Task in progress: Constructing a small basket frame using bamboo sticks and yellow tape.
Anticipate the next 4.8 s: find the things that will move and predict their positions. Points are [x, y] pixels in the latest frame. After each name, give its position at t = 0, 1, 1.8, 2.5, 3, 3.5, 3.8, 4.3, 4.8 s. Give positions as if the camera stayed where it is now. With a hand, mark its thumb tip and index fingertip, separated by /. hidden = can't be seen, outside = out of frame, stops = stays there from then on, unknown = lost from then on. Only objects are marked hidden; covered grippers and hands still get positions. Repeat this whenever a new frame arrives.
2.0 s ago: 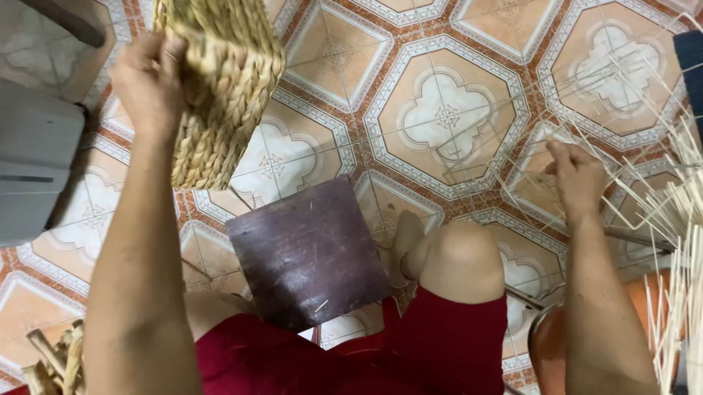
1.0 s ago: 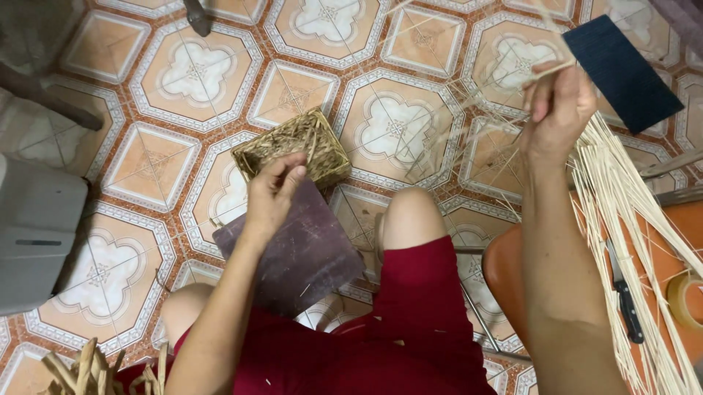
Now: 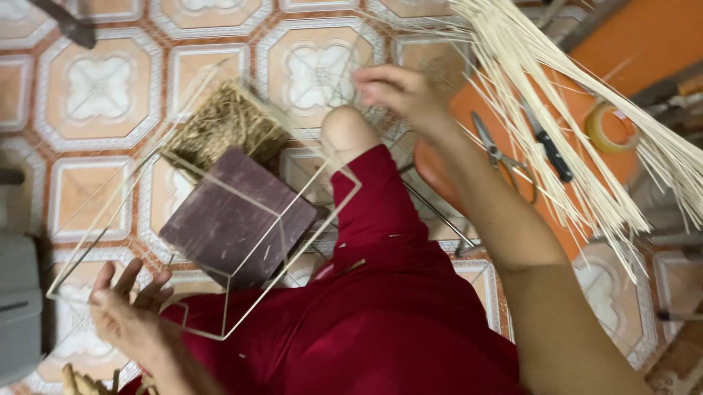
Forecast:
white rectangular wire basket frame: [214, 208] [224, 225] [232, 223] [193, 253] stops
roll of yellow tape: [612, 127] [656, 124] [289, 216] [229, 298] [161, 355] [140, 369] [142, 381] [153, 386] outside
left hand: [94, 295]/[108, 269] [139, 264]/[159, 255] [147, 279]/[157, 267] [211, 304]/[196, 281] [222, 320]/[194, 287] [197, 334]/[179, 302] [190, 346]/[166, 314] [222, 365]/[199, 336] [239, 359]/[199, 339]
right hand: [370, 84]/[359, 74] outside/[685, 132] [356, 156]/[346, 170] [304, 210]/[291, 234] [266, 239]/[241, 271] [261, 296]/[241, 284] [263, 316]/[247, 296] [260, 284]/[241, 267] [240, 315]/[221, 275]

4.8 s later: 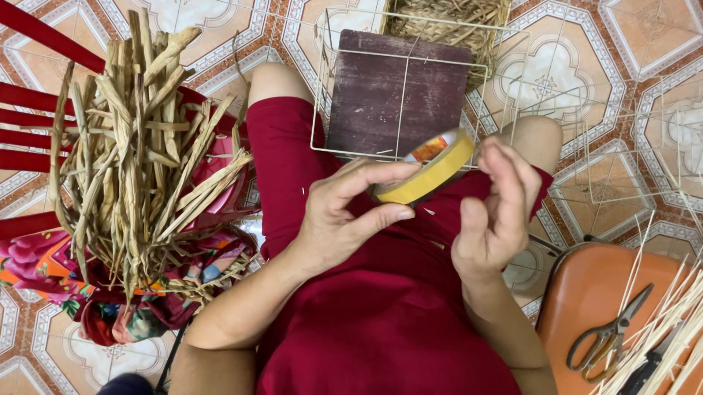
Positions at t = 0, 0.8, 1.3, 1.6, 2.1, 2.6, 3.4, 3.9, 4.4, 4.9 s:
roll of yellow tape: [426, 168] [405, 164] [403, 168] [422, 180] [430, 150] [424, 151] [420, 146] [389, 137] [394, 139] [411, 134]
left hand: [409, 214]/[410, 165] [409, 215]/[419, 157] [412, 217]/[426, 163] [386, 193]/[405, 151] [401, 193]/[412, 139] [404, 171]/[410, 124] [406, 165]/[396, 102] [363, 116]/[368, 76] [386, 159]/[372, 86] [397, 176]/[385, 96]
right hand: [470, 192]/[494, 145] [434, 185]/[452, 159] [447, 174]/[447, 152] [444, 178]/[443, 149] [465, 142]/[437, 143] [446, 142]/[421, 124] [445, 137]/[426, 121] [402, 180]/[404, 150] [394, 183]/[398, 166] [398, 181]/[408, 159]

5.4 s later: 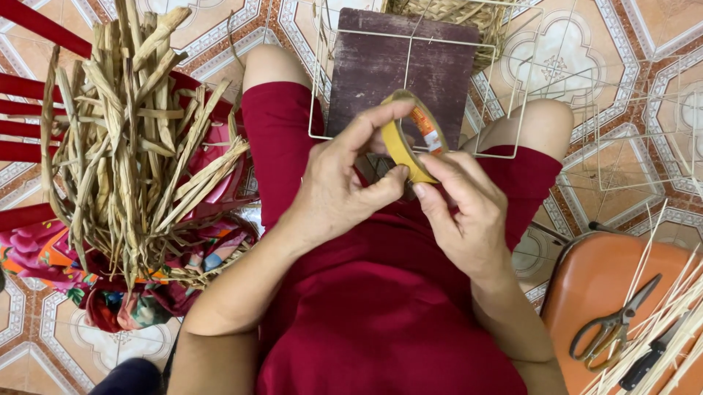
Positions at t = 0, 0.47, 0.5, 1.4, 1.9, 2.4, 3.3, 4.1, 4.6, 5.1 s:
roll of yellow tape: [413, 137] [417, 145] [419, 143] [422, 149] [433, 131] [449, 136] [455, 137] [461, 140] [460, 139] [466, 141]
left hand: [400, 169]/[405, 95] [394, 180]/[393, 149] [396, 183]/[393, 150] [399, 185]/[394, 158] [419, 182]/[427, 134] [430, 197]/[429, 182] [432, 195]/[437, 189] [430, 197]/[431, 188] [432, 205]/[422, 189] [423, 189]/[417, 177]
right hand: [418, 181]/[424, 153] [422, 191]/[422, 160] [422, 191]/[422, 160] [434, 193]/[428, 165] [440, 190]/[448, 158] [430, 196]/[450, 169] [436, 190]/[453, 167] [435, 194]/[454, 171] [438, 197]/[459, 171] [436, 197]/[452, 174]

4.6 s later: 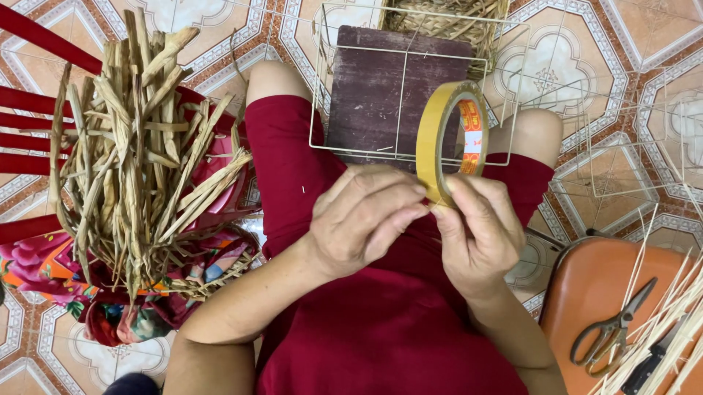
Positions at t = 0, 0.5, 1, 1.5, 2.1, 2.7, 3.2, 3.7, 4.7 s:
roll of yellow tape: [453, 143] [458, 144] [451, 143] [451, 143] [458, 146] [459, 144] [447, 151] [447, 150] [410, 196]
left hand: [427, 206]/[417, 190] [417, 190]/[411, 177] [423, 197]/[412, 195] [419, 191]/[417, 175] [421, 192]/[420, 181] [418, 193]/[411, 178] [414, 188]/[401, 189] [420, 209]/[405, 192] [390, 229]/[376, 225]
right hand: [433, 199]/[453, 173] [431, 199]/[445, 176] [435, 195]/[450, 172] [429, 197]/[444, 175] [432, 200]/[448, 175] [429, 201]/[444, 176] [424, 208]/[436, 184] [424, 208]/[439, 182] [414, 223]/[423, 207]

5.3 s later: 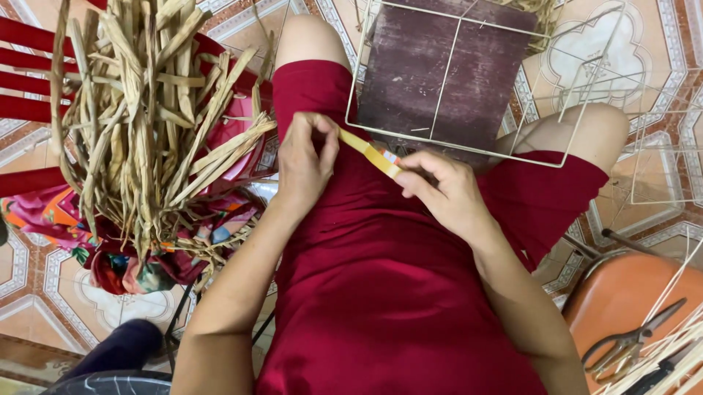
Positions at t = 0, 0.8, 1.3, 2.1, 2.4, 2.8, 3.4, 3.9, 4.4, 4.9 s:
white rectangular wire basket frame: [467, 60] [467, 60] [467, 60] [475, 51] [473, 54] [463, 57] [471, 81] [506, 129] [497, 117] [502, 119]
roll of yellow tape: [391, 167] [396, 145] [526, 177] [596, 163] [590, 162] [588, 165] [591, 174] [560, 252] [442, 228] [461, 247]
left hand: [333, 129]/[321, 127] [352, 116]/[347, 102] [341, 111]/[337, 101] [355, 125]/[354, 119] [417, 138]/[422, 129] [494, 159]/[530, 142] [557, 194]/[540, 177] [503, 254]/[471, 231] [394, 196]/[403, 182] [395, 199]/[406, 187]
right hand: [399, 176]/[398, 169] [405, 143]/[403, 143] [529, 189]/[518, 171] [559, 167]/[577, 165] [555, 163]/[576, 166] [552, 165]/[572, 170] [558, 189]/[585, 186] [557, 290]/[582, 262] [426, 261]/[463, 239] [476, 307]/[463, 253]

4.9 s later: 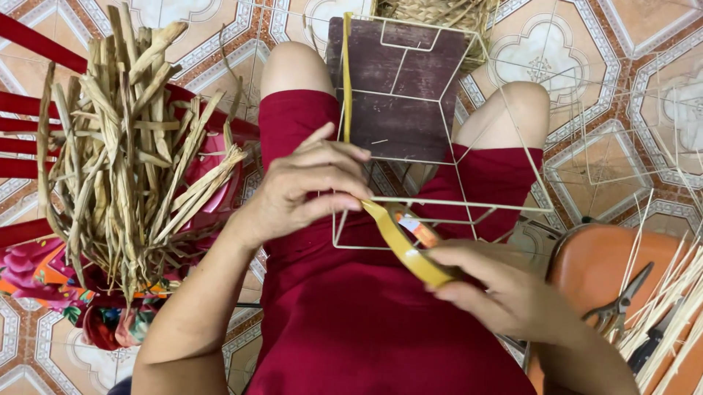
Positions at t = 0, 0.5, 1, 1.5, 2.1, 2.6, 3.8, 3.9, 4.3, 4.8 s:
white rectangular wire basket frame: [428, 132] [421, 132] [427, 136] [425, 136] [391, 149] [390, 127] [424, 147] [422, 146] [421, 146] [415, 146]
roll of yellow tape: [420, 248] [528, 266] [562, 205] [531, 201] [523, 212] [416, 119] [636, 167] [626, 164] [604, 162] [577, 147]
left hand: [356, 213]/[364, 201] [346, 203]/[347, 196] [341, 197]/[341, 197] [437, 211]/[448, 201] [513, 231]/[475, 217] [351, 94]/[349, 97] [311, 127]/[312, 126] [306, 125]/[309, 124] [297, 119]/[302, 122] [376, 138]/[363, 138]
right hand: [439, 301]/[423, 254] [561, 321]/[543, 274] [542, 229]/[566, 210] [528, 218]/[541, 201] [518, 226]/[533, 209] [418, 145]/[455, 129] [626, 167]/[636, 162] [616, 165]/[625, 166] [596, 160]/[602, 161] [576, 168]/[563, 150]

